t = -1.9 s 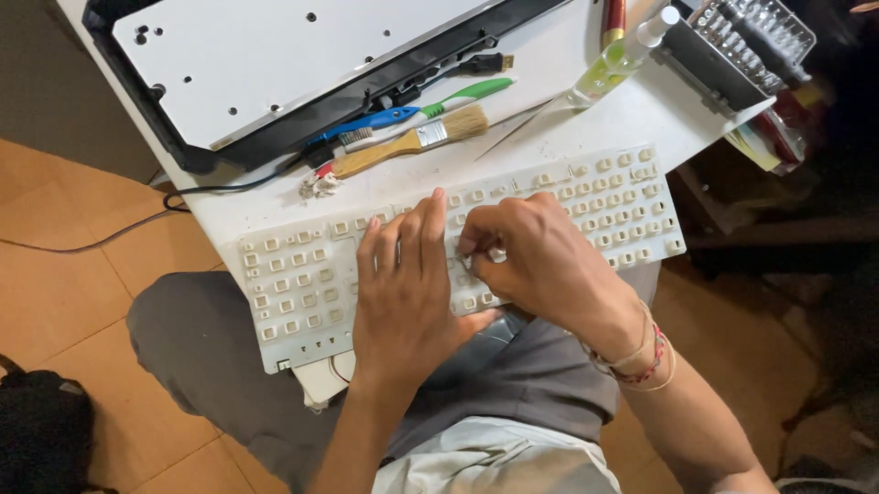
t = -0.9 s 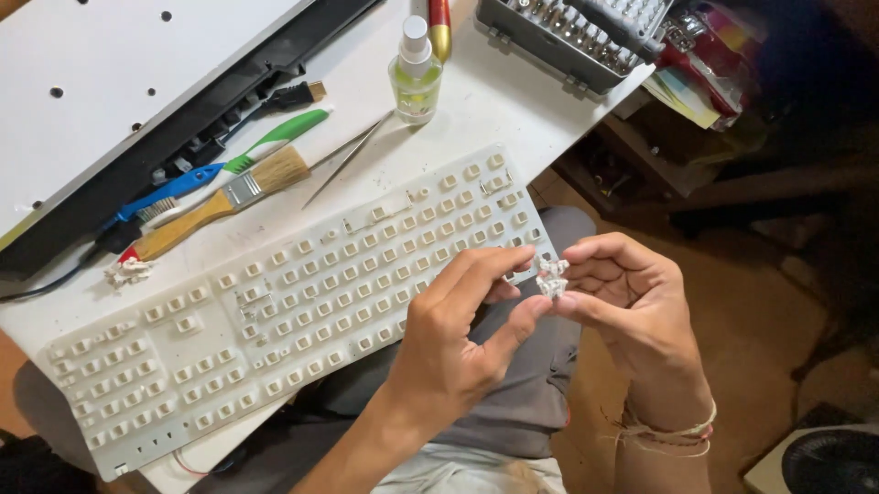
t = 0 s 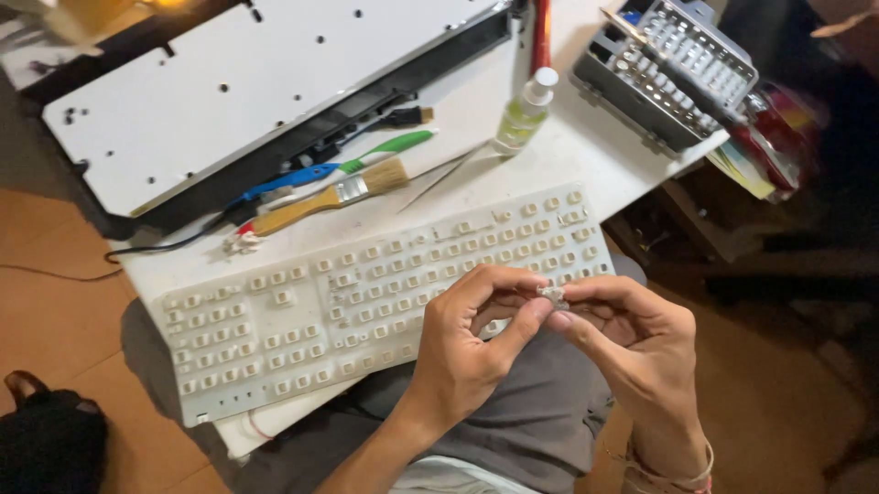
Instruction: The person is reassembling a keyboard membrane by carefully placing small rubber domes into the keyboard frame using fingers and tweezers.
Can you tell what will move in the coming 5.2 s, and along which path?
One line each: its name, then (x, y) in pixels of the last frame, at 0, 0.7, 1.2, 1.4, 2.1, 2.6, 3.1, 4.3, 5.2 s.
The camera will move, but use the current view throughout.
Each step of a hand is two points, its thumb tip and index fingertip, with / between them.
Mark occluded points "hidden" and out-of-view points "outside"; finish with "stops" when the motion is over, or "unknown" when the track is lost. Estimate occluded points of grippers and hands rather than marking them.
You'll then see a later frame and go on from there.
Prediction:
crumpled white tissue wad: (552, 295) (287, 233) (266, 234) (266, 234) (266, 234) (291, 233) (348, 236) (562, 283) (550, 251)
left hand: (546, 304)/(546, 290) (203, 256)/(190, 223) (478, 408)/(527, 276) (555, 374)/(546, 226) (257, 261)/(264, 234) (240, 249)/(235, 242) (303, 263)/(285, 236) (566, 287)/(566, 260) (549, 244)/(551, 229)
right hand: (553, 321)/(562, 293) (255, 245)/(234, 228) (495, 274)/(381, 213) (588, 321)/(475, 236) (268, 201)/(267, 185) (270, 254)/(257, 241) (320, 252)/(299, 225) (582, 287)/(586, 267) (565, 259)/(569, 236)

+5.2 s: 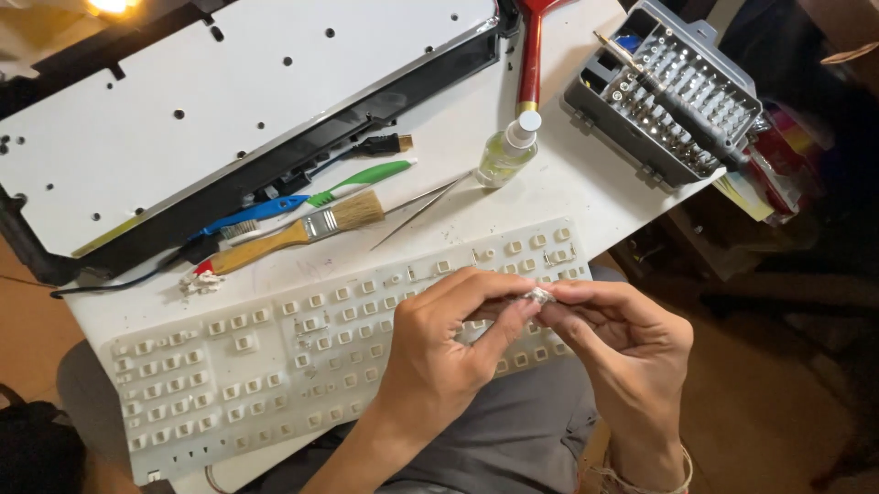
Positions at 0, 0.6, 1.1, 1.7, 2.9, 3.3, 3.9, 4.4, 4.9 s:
crumpled white tissue wad: (538, 296) (399, 260) (430, 278) (505, 266) (475, 225) (495, 238) (508, 248) (513, 239) (485, 210)
metal tweezers: (423, 204) (423, 204) (508, 264) (608, 317) (462, 207) stops
small clear spray bottle: (507, 154) (507, 154) (507, 154) (507, 154) (589, 250) (582, 320) (549, 301) (549, 296) (556, 166)
left hand: (535, 308)/(537, 290) (365, 286)/(371, 274) (386, 293)/(398, 276) (488, 281)/(497, 274) (467, 246)/(464, 240) (500, 271)/(480, 246) (514, 274)/(497, 252) (518, 262)/(508, 241) (485, 223)/(474, 214)
right hand: (553, 315)/(559, 289) (435, 230)/(407, 192) (511, 287)/(514, 264) (586, 332)/(608, 299) (627, 242)/(560, 153) (598, 299)/(571, 223) (538, 303)/(536, 260) (534, 292)/(535, 250) (539, 188)/(579, 105)

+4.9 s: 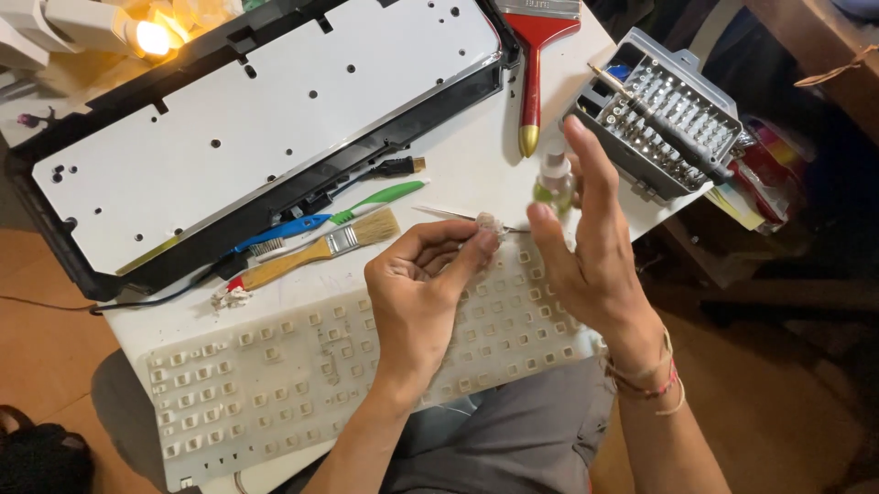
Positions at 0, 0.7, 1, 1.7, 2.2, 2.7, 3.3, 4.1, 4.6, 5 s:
crumpled white tissue wad: (489, 226) (470, 242) (456, 254) (487, 275) (520, 278) (545, 276) (559, 275) (580, 284) (584, 300) (494, 284)
metal tweezers: (467, 218) (467, 218) (467, 218) (574, 283) (655, 306) (632, 314) (639, 313) (643, 332) (664, 329) (581, 292)
left hand: (492, 239)/(481, 231) (480, 259)/(462, 236) (466, 270)/(443, 247) (492, 290)/(481, 274) (524, 292)/(516, 279) (539, 300)/(550, 285) (550, 280)/(552, 282) (571, 301)/(583, 291) (571, 305)/(587, 292) (485, 297)/(478, 280)
right hand: (539, 206)/(573, 133) (553, 210)/(596, 185) (500, 239)/(507, 230) (631, 279)/(621, 282) (699, 310)/(695, 301) (665, 320)/(662, 322) (668, 322)/(661, 321) (663, 344)/(655, 345) (699, 338)/(689, 332) (621, 283)/(611, 280)

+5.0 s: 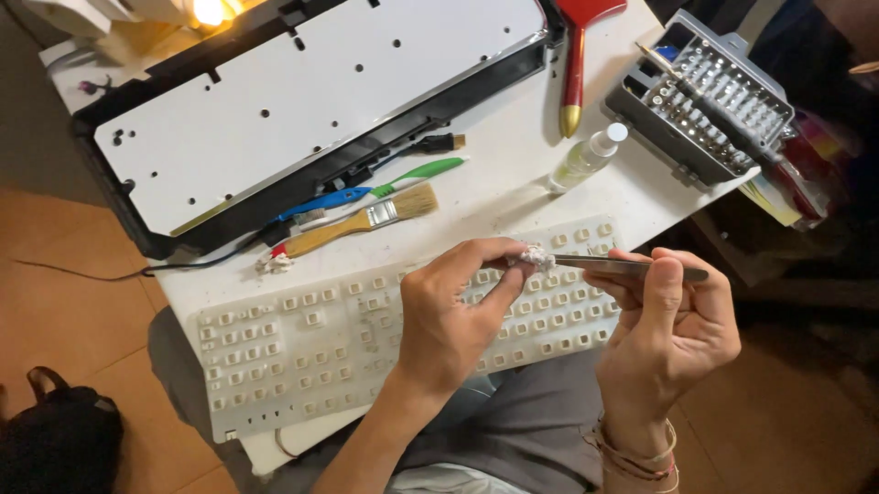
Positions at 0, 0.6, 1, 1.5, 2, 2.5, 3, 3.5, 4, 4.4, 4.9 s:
crumpled white tissue wad: (537, 257) (529, 269) (552, 259) (530, 247) (521, 237) (510, 242) (503, 237) (508, 233) (507, 234) (507, 234) (492, 234)
metal tweezers: (626, 266) (626, 299) (645, 303) (619, 269) (610, 263) (598, 254) (585, 272) (597, 241) (609, 240) (600, 242) (597, 239)
left hand: (526, 269)/(522, 252) (517, 280)/(527, 258) (539, 271)/(544, 249) (527, 260)/(524, 255) (520, 251)/(507, 237) (506, 251)/(517, 218) (502, 246)/(509, 217) (503, 245)/(513, 215) (503, 245)/(513, 215) (508, 247)/(513, 216) (492, 251)/(495, 220)
right hand: (667, 259)/(654, 258) (680, 307)/(684, 302) (694, 321)/(699, 317) (676, 276)/(662, 275) (654, 272)/(666, 262) (606, 259)/(628, 242) (586, 271)/(626, 279) (593, 242)/(637, 247) (615, 236)/(655, 251) (593, 231)/(629, 244) (608, 230)/(646, 254)

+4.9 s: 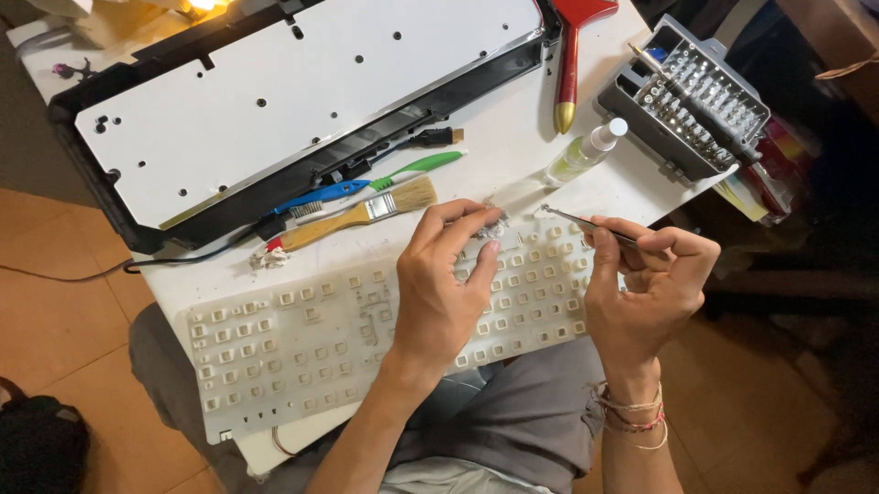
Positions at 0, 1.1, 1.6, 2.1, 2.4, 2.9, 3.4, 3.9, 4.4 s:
crumpled white tissue wad: (493, 226) (467, 232) (378, 237) (246, 256) (280, 244) (478, 227) (475, 225) (247, 261) (247, 256)
metal tweezers: (599, 229) (586, 233) (495, 230) (313, 258) (396, 243) (580, 232) (575, 235) (355, 268) (329, 259)
tiny white tissue scrap: (543, 209) (526, 217) (429, 223) (261, 259) hidden hidden hidden hidden hidden
left hand: (493, 244)/(496, 212) (470, 249)/(472, 220) (385, 256)/(381, 224) (253, 282)/(242, 245) (286, 271)/(277, 235) (474, 251)/(483, 216) (471, 247)/(479, 215) (256, 285)/(241, 247) (255, 284)/(246, 244)
right hand: (605, 222)/(642, 244) (591, 226)/(626, 245) (506, 222)/(549, 238) (318, 256)/(344, 259) (403, 244)/(443, 250) (590, 234)/(620, 257) (578, 230)/(603, 259) (361, 266)/(392, 283) (343, 261)/(372, 275)

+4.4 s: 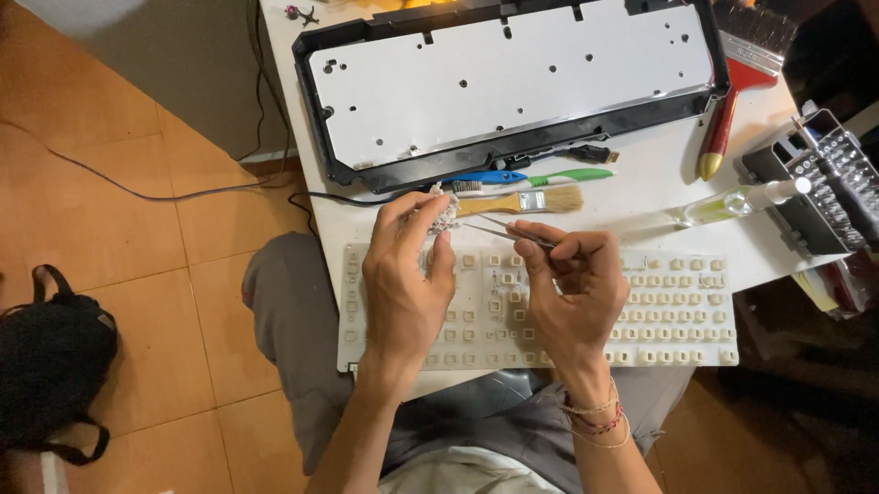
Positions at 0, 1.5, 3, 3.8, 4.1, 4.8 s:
crumpled white tissue wad: (442, 211) (661, 272) (673, 284) (676, 290) (677, 289) (683, 299)
metal tweezers: (516, 232) (694, 309) (719, 332) (737, 335) stops
left hand: (441, 237)/(445, 201) (667, 291)/(661, 259) (655, 290)/(672, 284) (666, 315)/(673, 290) (670, 301)/(681, 286) (670, 300)/(704, 289)
right hand: (529, 237)/(555, 256) (704, 309)/(733, 329) (714, 337)/(756, 376) (761, 350)/(798, 387) (758, 352)/(786, 396) (752, 348)/(775, 384)

